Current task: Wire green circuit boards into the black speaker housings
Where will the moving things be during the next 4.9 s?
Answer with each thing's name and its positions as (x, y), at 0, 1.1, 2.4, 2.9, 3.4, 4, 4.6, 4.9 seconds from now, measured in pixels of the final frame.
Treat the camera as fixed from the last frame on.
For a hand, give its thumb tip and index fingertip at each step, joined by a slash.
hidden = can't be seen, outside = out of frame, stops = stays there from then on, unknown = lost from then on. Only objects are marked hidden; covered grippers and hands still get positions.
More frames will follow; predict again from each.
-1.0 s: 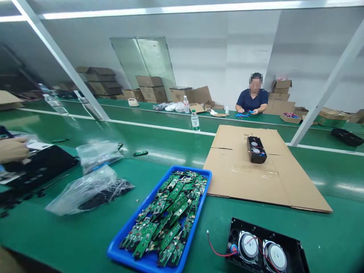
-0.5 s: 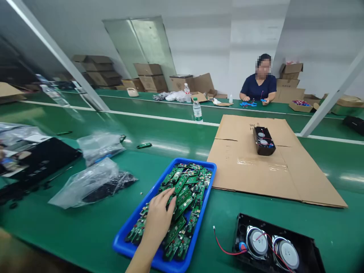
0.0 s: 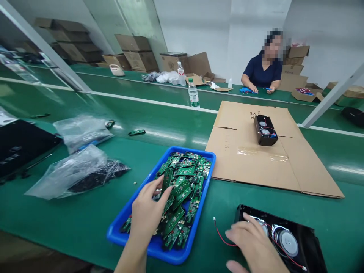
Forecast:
green circuit board: (167, 180) (236, 234) hidden (267, 269) (265, 238) (266, 236) (268, 240) (270, 239)
left hand: (173, 187)/(167, 178) (228, 241)/(228, 230) unknown
right hand: (218, 253)/(216, 229) (248, 242)/(244, 247) (267, 241)/(258, 234) (282, 231)/(278, 234) (286, 236)/(279, 231) (280, 242)/(275, 246) (278, 245)/(271, 250) (278, 245)/(269, 234)

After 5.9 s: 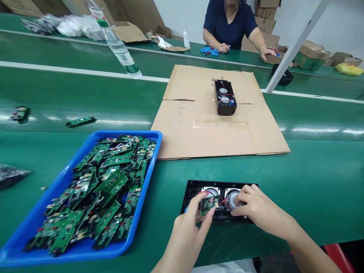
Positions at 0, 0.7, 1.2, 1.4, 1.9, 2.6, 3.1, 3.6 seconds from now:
green circuit board: (209, 204) (205, 212) (206, 208) (206, 207) (208, 207) stops
left hand: (212, 208)/(211, 196) (208, 215)/(208, 206) (206, 211)/(210, 201) (208, 209)/(210, 200) (207, 209)/(208, 200) (210, 211)/(214, 203) (210, 207)/(211, 201) (209, 208)/(210, 201)
right hand: (244, 208)/(232, 215) (224, 207)/(219, 211) (224, 196)/(218, 200) (225, 198)/(220, 200) (219, 203)/(220, 210) (220, 207)/(221, 214) (227, 205)/(226, 214) (226, 197)/(223, 203)

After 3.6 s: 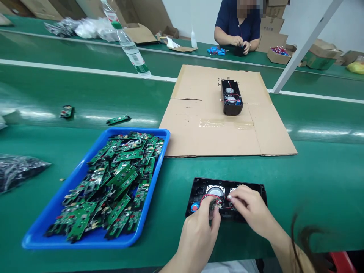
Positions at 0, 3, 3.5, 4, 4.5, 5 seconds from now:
black speaker housing: (231, 97) (231, 97) (231, 97) (237, 142) (244, 198) (240, 201)
green circuit board: (118, 120) (118, 120) (142, 116) (142, 109) (163, 216) (164, 229)
right hand: (232, 196)/(228, 202) (272, 206)/(253, 183) (243, 102)/(238, 96) unknown

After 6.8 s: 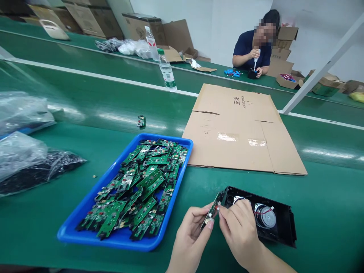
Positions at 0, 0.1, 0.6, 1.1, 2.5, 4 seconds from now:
green circuit board: (212, 212) (213, 213) (217, 219) (232, 232) (252, 220) (248, 211)
left hand: (211, 218)/(210, 210) (210, 214)/(211, 201) (217, 224)/(211, 207) (233, 236)/(223, 220) (247, 224)/(253, 214) (242, 218)/(244, 204)
right hand: (222, 211)/(217, 212) (222, 215)/(216, 213) (221, 218)/(215, 215) (268, 217)/(264, 222) (258, 222)/(250, 219) (252, 215)/(249, 221)

